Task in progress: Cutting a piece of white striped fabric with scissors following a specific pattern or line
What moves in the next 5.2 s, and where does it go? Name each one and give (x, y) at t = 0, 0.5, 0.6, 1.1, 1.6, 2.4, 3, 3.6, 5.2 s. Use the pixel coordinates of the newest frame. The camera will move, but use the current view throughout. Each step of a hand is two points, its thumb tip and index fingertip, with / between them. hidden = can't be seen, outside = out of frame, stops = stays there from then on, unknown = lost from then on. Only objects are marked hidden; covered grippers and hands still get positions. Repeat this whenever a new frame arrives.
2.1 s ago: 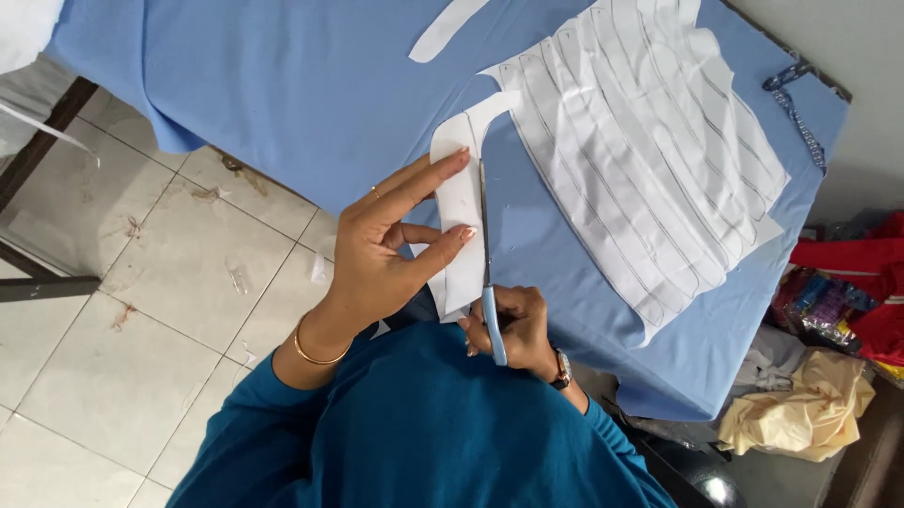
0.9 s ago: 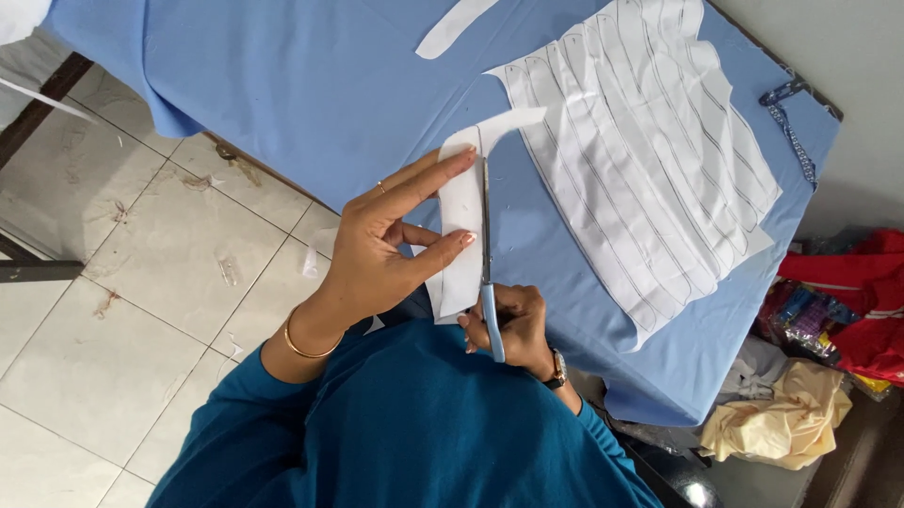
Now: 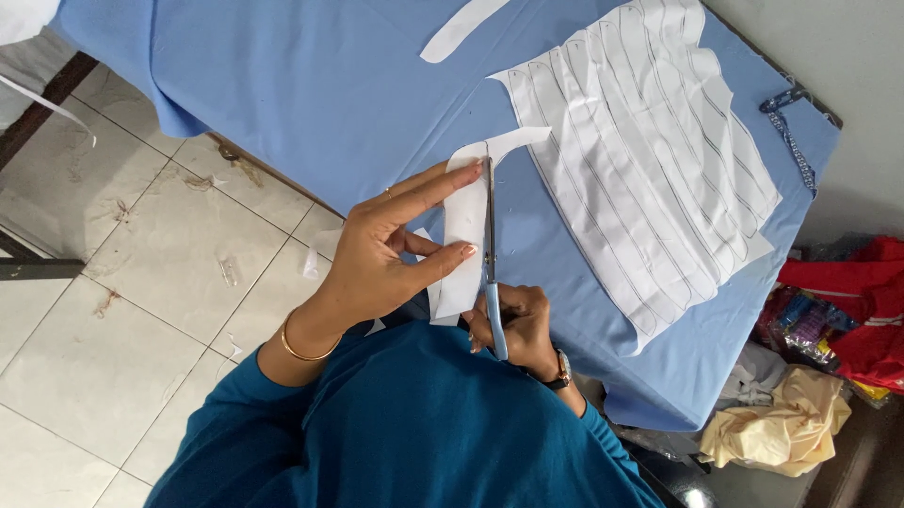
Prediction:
blue-handled scissors: (492, 272) (493, 270) (492, 270) (493, 271) (497, 270) (497, 267) (498, 260) (453, 324) (597, 284)
white fabric strip: (462, 230) (462, 233) (461, 233) (460, 238) (461, 242) (458, 244) (459, 241) (237, 340) (471, 51)
thin white fabric offcut: (518, 137) (519, 144) (519, 144) (518, 153) (517, 156) (514, 163) (504, 173) (505, 211) (429, 248)
left hand: (470, 251)/(473, 172) (467, 253)/(477, 177) (467, 253)/(477, 178) (464, 258)/(476, 180) (462, 261)/(475, 184) (459, 270)/(472, 187) (458, 264)/(470, 184) (204, 361)/(206, 350) unknown
right hand: (462, 311)/(478, 326) (464, 311)/(485, 324) (465, 308)/(483, 324) (465, 312)/(484, 324) (466, 312)/(491, 324) (466, 313)/(490, 324) (467, 305)/(491, 321) (483, 353)/(487, 357) (572, 323)/(578, 334)

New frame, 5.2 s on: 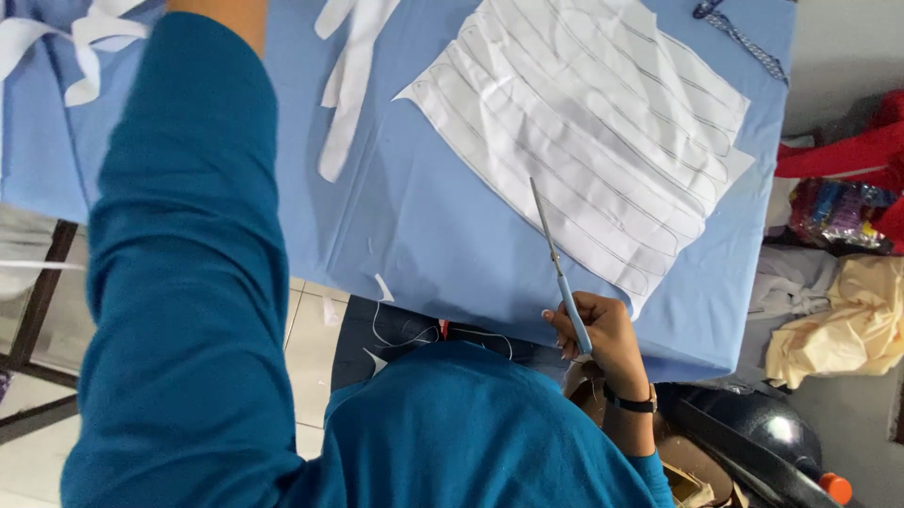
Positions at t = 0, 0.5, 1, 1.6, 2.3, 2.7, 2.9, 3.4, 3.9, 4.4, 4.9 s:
blue-handled scissors: (558, 268) (578, 263) (731, 262) (700, 243) (612, 251) (560, 285) (538, 295) (537, 291) (551, 291) stops
large white fabric sheet with drawn lines: (582, 134) (582, 134) (582, 134) (576, 136) (556, 146) (490, 76) (487, 74) (497, 102) (520, 98) (515, 97) (513, 98)
white fabric strip: (349, 92) (347, 97) (340, 113) stops
right hand: (544, 315)/(555, 324) (559, 307)/(571, 324) (664, 274)/(678, 304) (639, 264)/(650, 274) (548, 288)/(562, 296) (527, 357)/(540, 339) (512, 368)/(521, 344) (503, 360)/(517, 338) (510, 345)/(528, 342) (514, 338)/(530, 344) (510, 332)/(528, 347)

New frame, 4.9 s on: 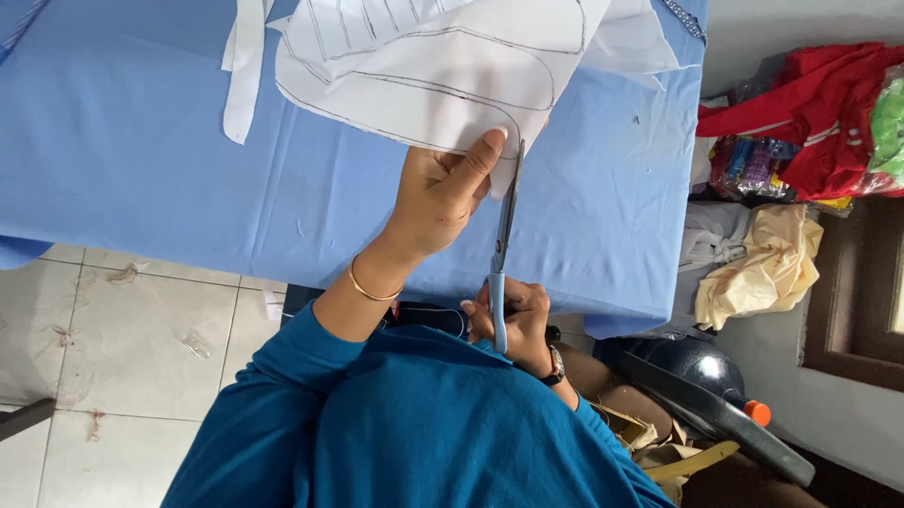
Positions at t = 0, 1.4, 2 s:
large white fabric sheet with drawn lines: (445, 54) (440, 65) (437, 71)
left hand: (489, 138)/(505, 104) (484, 165)/(497, 147) (492, 169)/(507, 157)

